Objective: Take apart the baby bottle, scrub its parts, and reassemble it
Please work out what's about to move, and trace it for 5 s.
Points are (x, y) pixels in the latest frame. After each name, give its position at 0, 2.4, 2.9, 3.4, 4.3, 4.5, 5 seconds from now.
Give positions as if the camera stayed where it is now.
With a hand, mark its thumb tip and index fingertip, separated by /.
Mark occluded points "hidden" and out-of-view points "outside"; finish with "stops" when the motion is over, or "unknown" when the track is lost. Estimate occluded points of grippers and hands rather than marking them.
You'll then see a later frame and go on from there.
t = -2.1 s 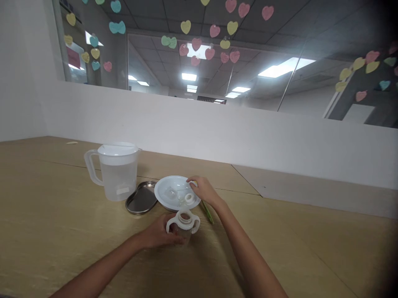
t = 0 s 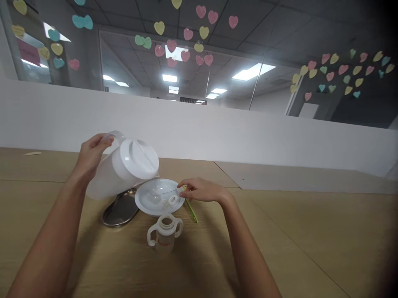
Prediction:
translucent plastic pitcher: (122, 169) (103, 176) (101, 177) (98, 178) stops
yellow sponge brush with green handle: (192, 210) (192, 210) (192, 210) (187, 202) (198, 188) stops
left hand: (114, 139)/(113, 141) (75, 156)/(75, 163) unknown
right hand: (180, 192)/(177, 189) (186, 187)/(185, 184) (186, 177)/(185, 179) (189, 210)/(191, 211) (199, 200)/(196, 202) stops

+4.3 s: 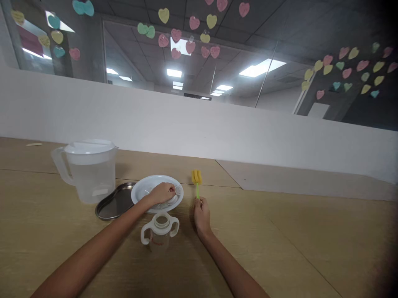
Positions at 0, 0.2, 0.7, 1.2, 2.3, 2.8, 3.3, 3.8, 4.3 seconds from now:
yellow sponge brush with green handle: (197, 186) (196, 186) (196, 186) (188, 181) (181, 185) stops
bottle straw with white weight: hidden (175, 195) (174, 196) (170, 180) (159, 176) (166, 184) (155, 174) (165, 188) (158, 175)
left hand: (175, 192)/(176, 195) (178, 192)/(176, 194) (175, 190)/(175, 193) (173, 177)/(176, 175) (164, 172)/(166, 172) (170, 180)/(172, 180) (159, 167)/(160, 167) (171, 186)/(172, 186) (161, 169)/(161, 169)
right hand: (198, 198)/(195, 201) (197, 198)/(194, 200) (197, 197)/(194, 201) (193, 200)/(190, 200) (189, 203)/(186, 203) stops

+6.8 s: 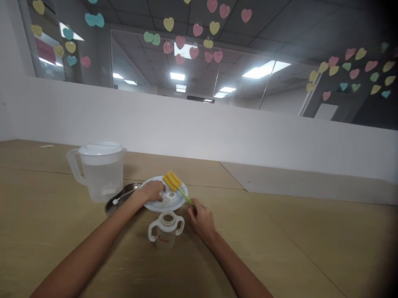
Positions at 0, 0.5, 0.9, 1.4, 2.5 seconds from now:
yellow sponge brush with green handle: (179, 188) (186, 184) (181, 189) (180, 190) (181, 195)
clear dome bottle cap: (160, 194) (163, 165) (169, 167) (163, 168) (171, 183)
left hand: (160, 200)/(166, 192) (162, 160)/(164, 157) (167, 159)/(170, 161) (160, 159)/(165, 159) (167, 186)/(173, 175)

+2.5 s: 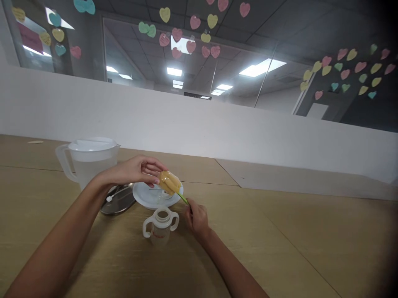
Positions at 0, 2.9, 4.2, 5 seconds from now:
yellow sponge brush with green handle: (177, 191) (176, 183) stops
clear dome bottle cap: (166, 180) (130, 192) stops
clear silicone nipple: hidden (161, 197) (162, 166) hidden
left hand: (162, 183)/(168, 172) (165, 199)/(167, 194) (164, 170)/(166, 157) unknown

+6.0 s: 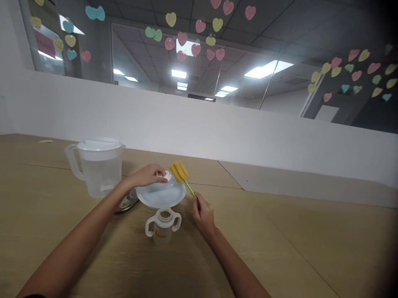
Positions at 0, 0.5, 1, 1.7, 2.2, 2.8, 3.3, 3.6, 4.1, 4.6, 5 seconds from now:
yellow sponge brush with green handle: (185, 180) (180, 189) (182, 183) (187, 179) (186, 179) (188, 178) (190, 181) (175, 182) (182, 193) (183, 193) (172, 185)
baby bottle body with white handles: (163, 226) (163, 226) (163, 226) (163, 226) (163, 226) (164, 229) (156, 167) (155, 165) (172, 181) (174, 181) (157, 165)
white screw collar ring: (165, 175) (169, 171) (149, 170) (123, 198) (124, 202) stops
left hand: (167, 181)/(164, 179) (169, 176)/(170, 167) (147, 177)/(148, 166) (123, 201)/(128, 193) (128, 202)/(133, 192) (167, 239)/(175, 217) (160, 176)/(167, 162) (158, 169)/(164, 159) (177, 183)/(180, 183) (173, 184)/(183, 181) (158, 170)/(170, 165)
right hand: (195, 199)/(191, 195) (192, 206)/(188, 199) (193, 202)/(189, 196) (196, 198)/(192, 193) (195, 198)/(191, 193) (197, 198)/(193, 193) (196, 201)/(196, 191) (190, 203)/(183, 193) (190, 204)/(183, 195) (189, 204)/(183, 195) (187, 204)/(181, 194)

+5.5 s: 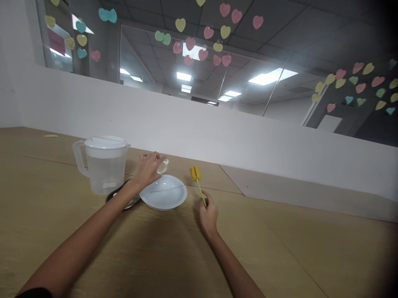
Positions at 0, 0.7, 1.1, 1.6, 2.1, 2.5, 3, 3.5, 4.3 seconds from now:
yellow sponge brush with green handle: (198, 183) (189, 193) (190, 195) stops
baby bottle body with white handles: (157, 165) (179, 216) (176, 218) stops
bottle straw with white weight: (125, 190) (125, 190) (125, 190) (125, 190) (125, 190) (125, 190) (125, 190) (124, 190) (165, 178)
thin wire straw brush: (167, 189) hidden hidden (175, 191) (188, 193) (189, 198) (187, 199) (187, 199) (185, 204)
left hand: (158, 170)/(166, 159) (183, 225)/(185, 211) (183, 204)/(183, 194) (174, 190)/(171, 193) (179, 188)/(184, 195) (166, 182)/(172, 183) (127, 189)/(130, 188) (132, 191)/(133, 191) (163, 174)/(162, 180)
right hand: (202, 199)/(201, 192) (191, 209)/(192, 203) (192, 208)/(192, 203) (190, 207)/(191, 204) (198, 196)/(195, 190) (199, 204)/(191, 201) (196, 205)/(189, 202) (195, 205)/(188, 202) (195, 219)/(190, 207)

